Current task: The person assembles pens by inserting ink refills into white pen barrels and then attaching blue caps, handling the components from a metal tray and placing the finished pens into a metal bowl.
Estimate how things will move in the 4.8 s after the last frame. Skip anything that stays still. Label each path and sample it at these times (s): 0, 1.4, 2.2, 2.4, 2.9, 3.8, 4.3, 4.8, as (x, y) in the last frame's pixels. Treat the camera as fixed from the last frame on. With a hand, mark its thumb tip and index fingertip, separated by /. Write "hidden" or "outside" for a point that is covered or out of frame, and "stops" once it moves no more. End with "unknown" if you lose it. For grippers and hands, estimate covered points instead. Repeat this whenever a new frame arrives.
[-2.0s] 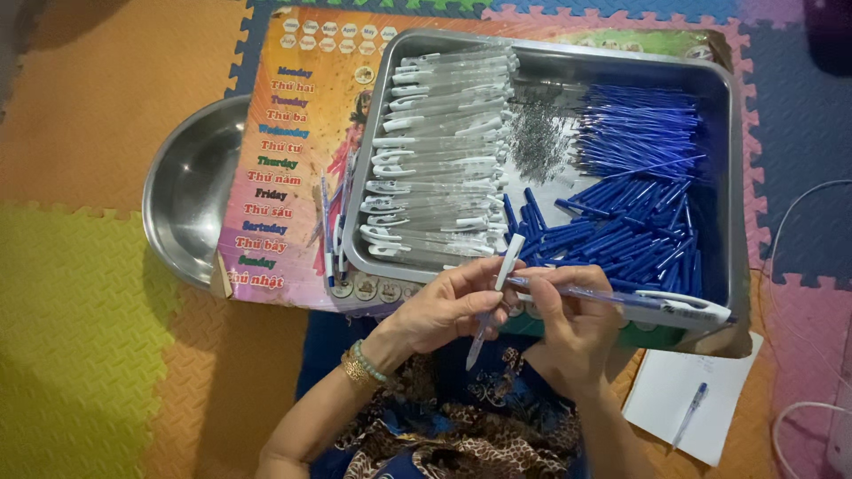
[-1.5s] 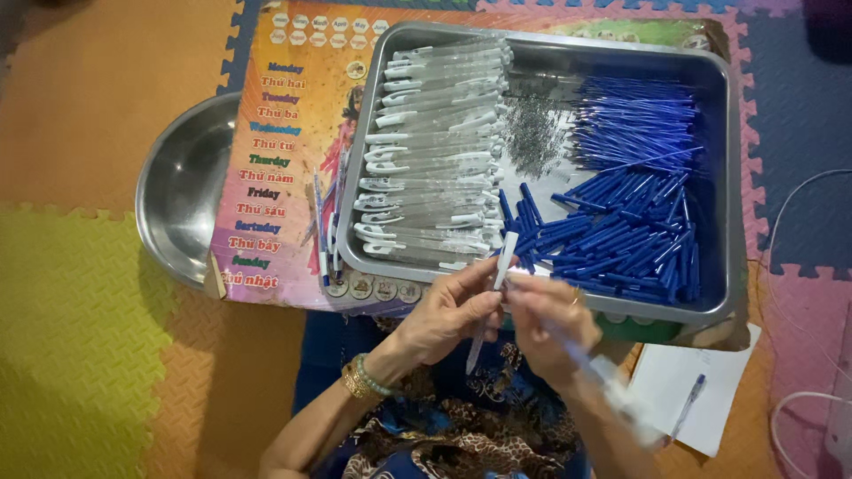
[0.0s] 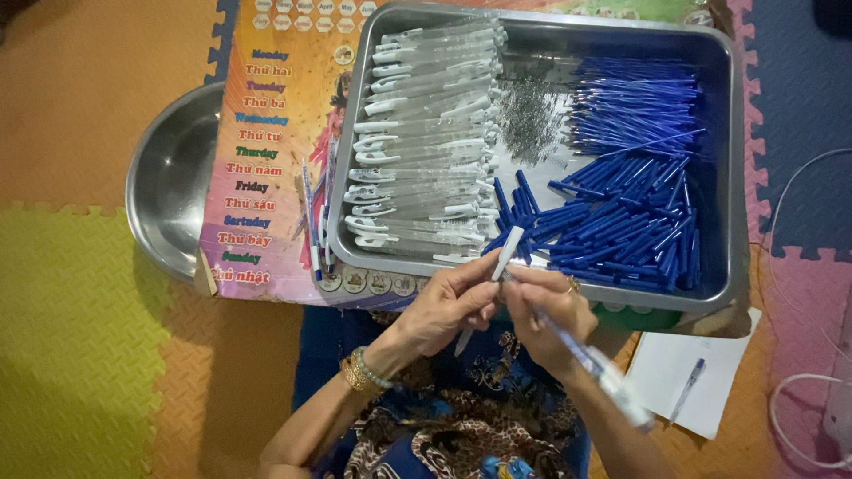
blue-ink pen with white clip: (586, 357) (689, 179) (699, 175) (802, 107) (695, 127) (650, 162) (660, 116) (569, 104)
clear pen barrel with white clip: (487, 293) (460, 296) (454, 278) (453, 276) (486, 226) (483, 101) (401, 44) (426, 76)
thin blue ink refill: hidden (549, 239) (558, 227) (636, 150) hidden hidden hidden hidden
left hand: (497, 287)/(507, 249) (474, 279)/(503, 268) (469, 271)/(499, 259) (467, 265)/(496, 249) (503, 223)/(510, 217) (497, 105)/(502, 91) (379, 20)/(361, 17) (405, 70)/(391, 58)
right hand: (506, 285)/(521, 295) (637, 172)/(614, 184) (610, 188)/(603, 208) (703, 106)/(688, 125) (648, 134)/(621, 144) (600, 184)/(582, 167) (606, 139)/(599, 145) (552, 124)/(551, 126)

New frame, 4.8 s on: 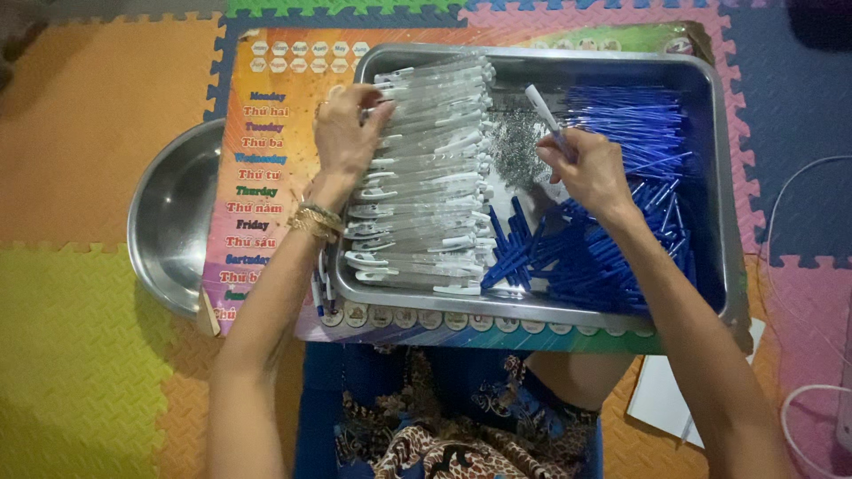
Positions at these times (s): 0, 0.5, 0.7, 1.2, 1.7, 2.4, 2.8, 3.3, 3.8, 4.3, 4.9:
blue-ink pen with white clip: (555, 130) (558, 125) (570, 140) (569, 201) (513, 272) (665, 259) (625, 317) (616, 332) (615, 338) (558, 395) (614, 363)
clear pen barrel with white clip: (308, 257) (308, 257) (308, 257) (268, 255) (388, 279) (468, 334) (479, 324) (483, 323) (482, 324) (487, 307) (488, 323)
left hand: (394, 104)/(381, 94) (351, 114)/(350, 99) (311, 210)/(296, 184) (272, 226)/(260, 214) (380, 269)/(363, 267) (480, 324)/(502, 291) (482, 301)/(509, 294) (489, 304)/(510, 287) (492, 307)/(508, 287) (491, 298)/(502, 283) (496, 295)/(518, 295)
right hand: (540, 150)/(539, 151) (534, 143)/(529, 140) (545, 162)/(537, 160) (536, 224)/(521, 218) (465, 307)/(458, 286) (654, 264)/(584, 274) (550, 307)/(564, 307) (516, 313)/(532, 312) (518, 310)/(532, 311) (499, 325)/(505, 328) (522, 312)/(542, 319)

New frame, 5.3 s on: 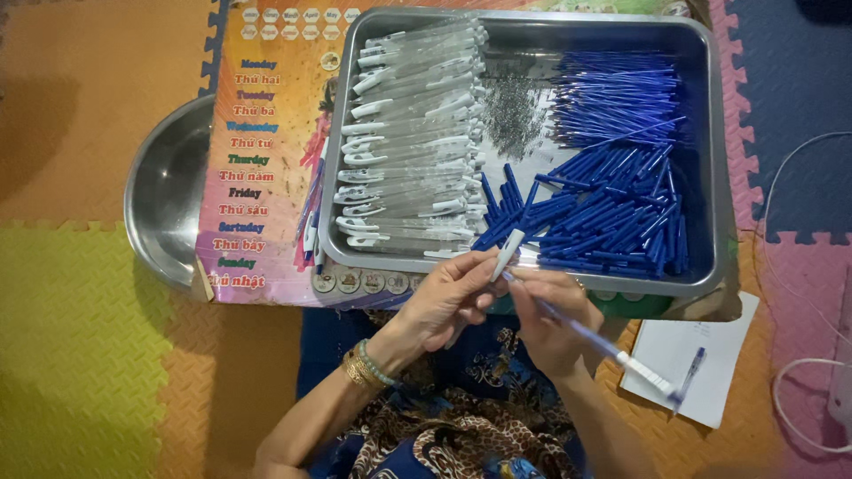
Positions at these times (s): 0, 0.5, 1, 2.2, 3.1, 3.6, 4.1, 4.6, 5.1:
blue-ink pen with white clip: (595, 339) (643, 282) (592, 212) (655, 136) (704, 101) (744, 64) (574, 93) (595, 85) (565, 79)
clear pen barrel with white clip: (487, 281) (479, 284) (482, 281) (437, 271) (447, 242) (456, 158) (511, 98) (464, 56) (389, 20)
thin blue ink refill: hidden hidden hidden (552, 204) (613, 148) hidden hidden hidden hidden
left hand: (494, 264)/(508, 258) (493, 265)/(515, 249) (495, 262)/(521, 241) (452, 255)/(478, 242) (472, 233)/(499, 220) (486, 147)/(492, 169) (540, 115)/(506, 101) (488, 51)/(479, 55) outside
right hand: (510, 281)/(524, 284) (587, 238)/(556, 247) (535, 211)/(532, 216) (617, 152)/(600, 179) (658, 127)/(652, 138) (707, 85)/(697, 92) (550, 89)/(527, 104) (557, 99)/(556, 94) (541, 104)/(537, 101)

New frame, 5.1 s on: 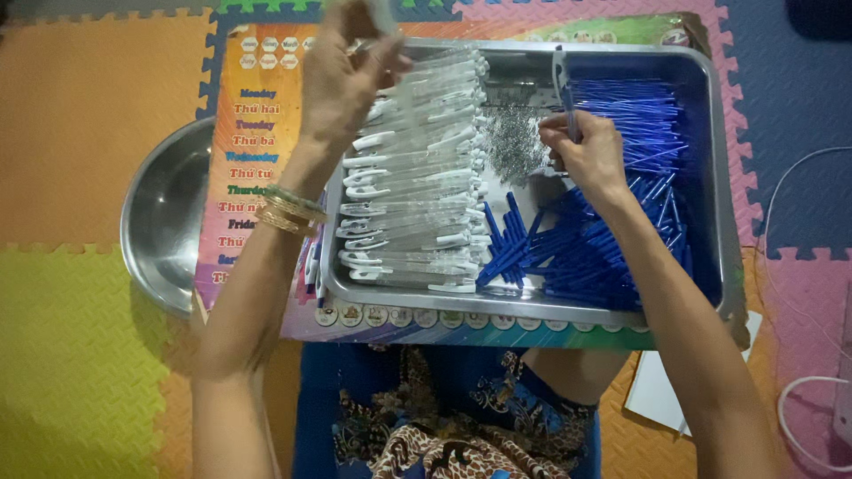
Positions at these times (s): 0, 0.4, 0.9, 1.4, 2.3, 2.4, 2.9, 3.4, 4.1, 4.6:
blue-ink pen with white clip: (568, 106) (540, 120) (488, 112) (561, 151) (610, 262) (598, 274) (582, 287) (588, 287) (619, 317) (600, 261)
clear pen barrel with white clip: (393, 56) (391, 115) (410, 118) hidden hidden hidden hidden hidden hidden hidden
clear pen barrel with white clip: hidden hidden hidden (304, 210) (336, 266) (389, 289) (459, 305) (464, 312) (466, 323) (474, 317)
left hand: (407, 35)/(384, 6) (381, 93)/(359, 92) (395, 130)/(390, 115) (330, 211)/(321, 193) (374, 262)/(376, 208) (410, 275)/(425, 237) (470, 295)/(486, 255) (477, 297)/(488, 255) (479, 306)/(497, 265) (490, 302)/(514, 272)
right hand: (545, 131)/(540, 128) (534, 137)/(532, 142) (472, 140)/(481, 136) (532, 178)/(524, 169) (577, 256)/(548, 267) (521, 268)/(520, 272) (491, 280)/(501, 271) (500, 276)/(511, 273) (560, 244)/(527, 248) (547, 236)/(537, 257)

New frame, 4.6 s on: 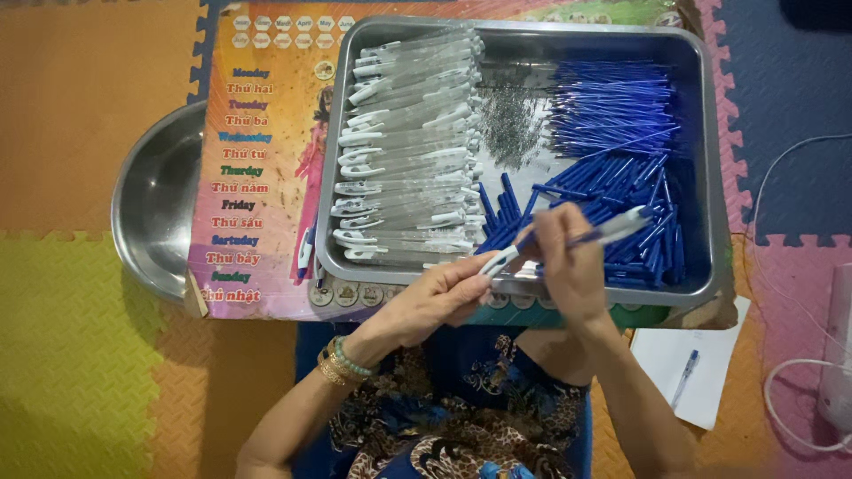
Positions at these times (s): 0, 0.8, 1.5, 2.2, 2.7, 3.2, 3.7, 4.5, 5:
blue-ink pen with white clip: (592, 236) (578, 227) (597, 214) (707, 192) (716, 86) (611, 115) (579, 147) (522, 105) (466, 94)
clear pen barrel with white clip: (469, 285) (463, 267) (482, 226) (463, 222) (449, 204) (493, 174) (505, 149) (383, 82) (401, 96)
thin blue ink refill: hidden hidden hidden (565, 210) (605, 149) hidden hidden hidden hidden
left hand: (484, 277)/(508, 248) (473, 266)/(492, 241) (487, 218)/(503, 212) (483, 225)/(508, 207) (469, 196)/(493, 177) (505, 182)/(523, 167) (503, 160)/(496, 160) (371, 63)/(346, 49) (381, 98)/(361, 104)
right hand: (541, 211)/(531, 233) (545, 218)/(534, 203) (540, 219)/(524, 211) (623, 195)/(616, 201) (661, 110)/(658, 103) (555, 140)/(527, 152) (534, 151)/(516, 154) (518, 126)/(512, 123) (491, 104)/(463, 76)

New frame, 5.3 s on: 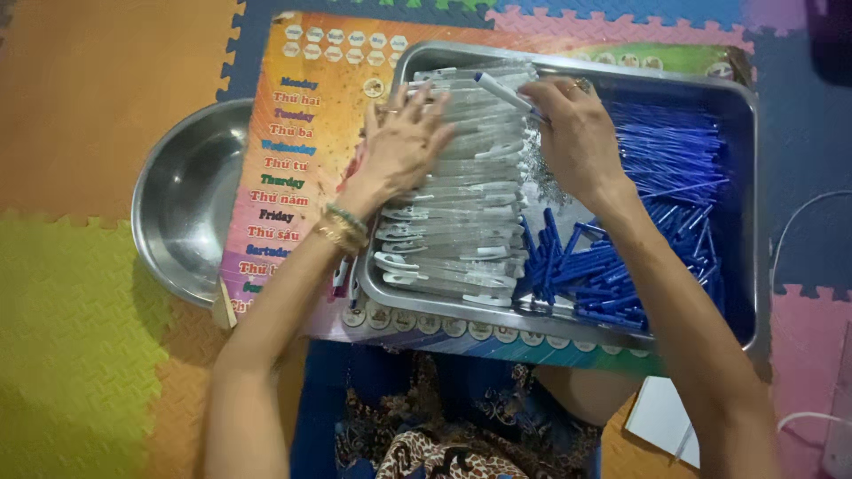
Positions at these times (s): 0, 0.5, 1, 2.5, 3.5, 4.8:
blue-ink pen with white clip: (516, 101) (492, 98) (569, 167) (703, 353) (638, 349) (637, 384)
clear pen barrel with white clip: hidden (348, 242) (346, 246) (484, 331) (508, 339) (523, 326)
left hand: (459, 128)/(451, 90) (365, 176)/(359, 180) (349, 259)/(336, 251) (495, 320)/(519, 307) (524, 336)/(533, 290) (526, 310)/(546, 292)
right hand: (545, 117)/(523, 89) (503, 109)/(497, 78) (554, 176)/(549, 164) (663, 310)/(584, 304) (541, 319)/(553, 321) (541, 327)/(560, 330)

